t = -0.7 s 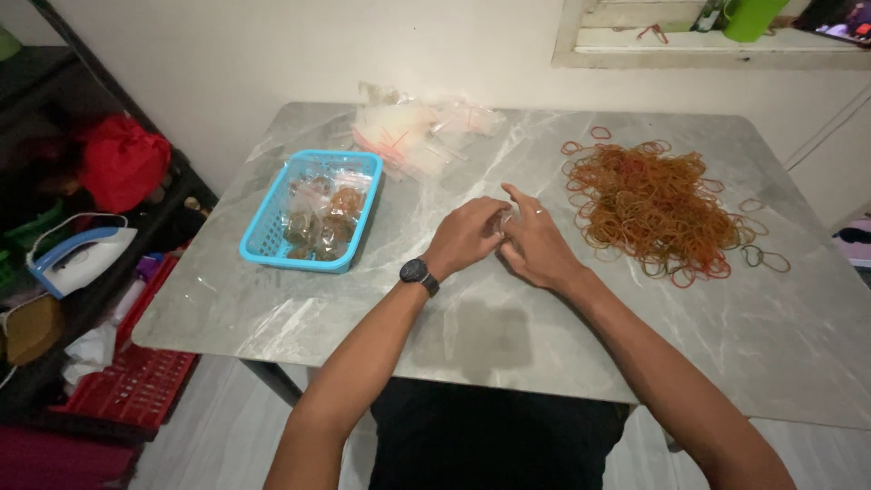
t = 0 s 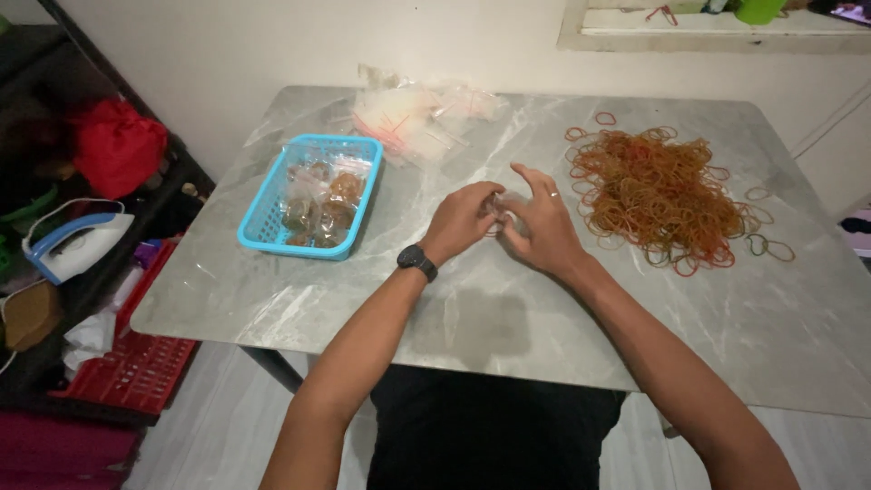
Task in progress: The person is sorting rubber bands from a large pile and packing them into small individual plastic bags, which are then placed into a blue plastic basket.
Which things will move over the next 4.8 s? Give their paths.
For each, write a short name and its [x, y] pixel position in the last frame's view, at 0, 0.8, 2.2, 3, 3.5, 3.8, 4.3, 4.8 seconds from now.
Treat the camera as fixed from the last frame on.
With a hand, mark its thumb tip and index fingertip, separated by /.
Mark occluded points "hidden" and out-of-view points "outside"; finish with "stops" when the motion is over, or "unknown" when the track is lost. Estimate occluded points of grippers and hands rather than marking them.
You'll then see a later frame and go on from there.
small clear zip bag of rubber bands: [495, 211] [498, 211] [473, 193] [499, 207] [502, 210] [504, 214] [497, 210] [493, 203]
left hand: [493, 219]/[503, 189] [503, 220]/[509, 190] [484, 199]/[479, 186] [500, 216]/[504, 195] [499, 218]/[507, 195] [504, 223]/[514, 201] [495, 220]/[501, 194] [512, 219]/[491, 193]
right hand: [505, 218]/[500, 206] [505, 224]/[504, 210] [498, 235]/[498, 232] [511, 213]/[516, 210] [505, 213]/[504, 219] [498, 223]/[504, 231] [495, 219]/[498, 212] [516, 204]/[509, 198]

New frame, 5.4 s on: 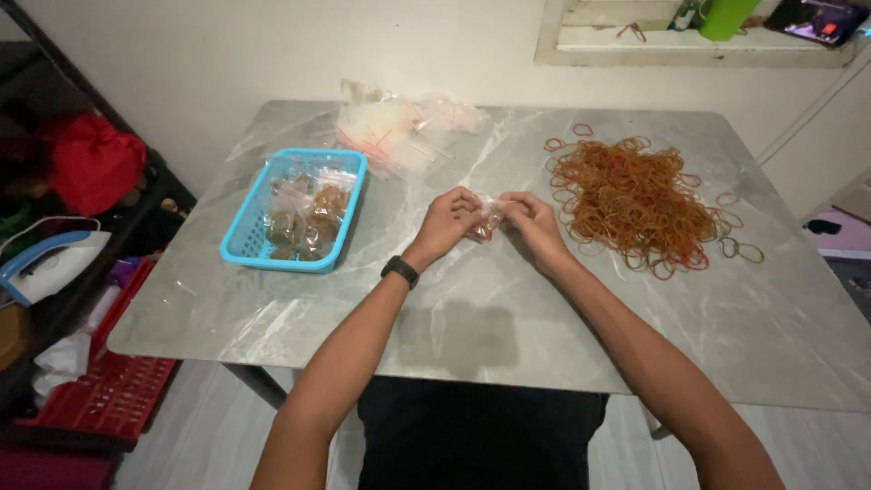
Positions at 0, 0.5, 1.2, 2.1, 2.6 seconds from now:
right hand: [500, 205]/[501, 197] [492, 210]/[491, 207] [492, 211]/[495, 207] [497, 209]/[496, 207] [490, 216]/[489, 220]

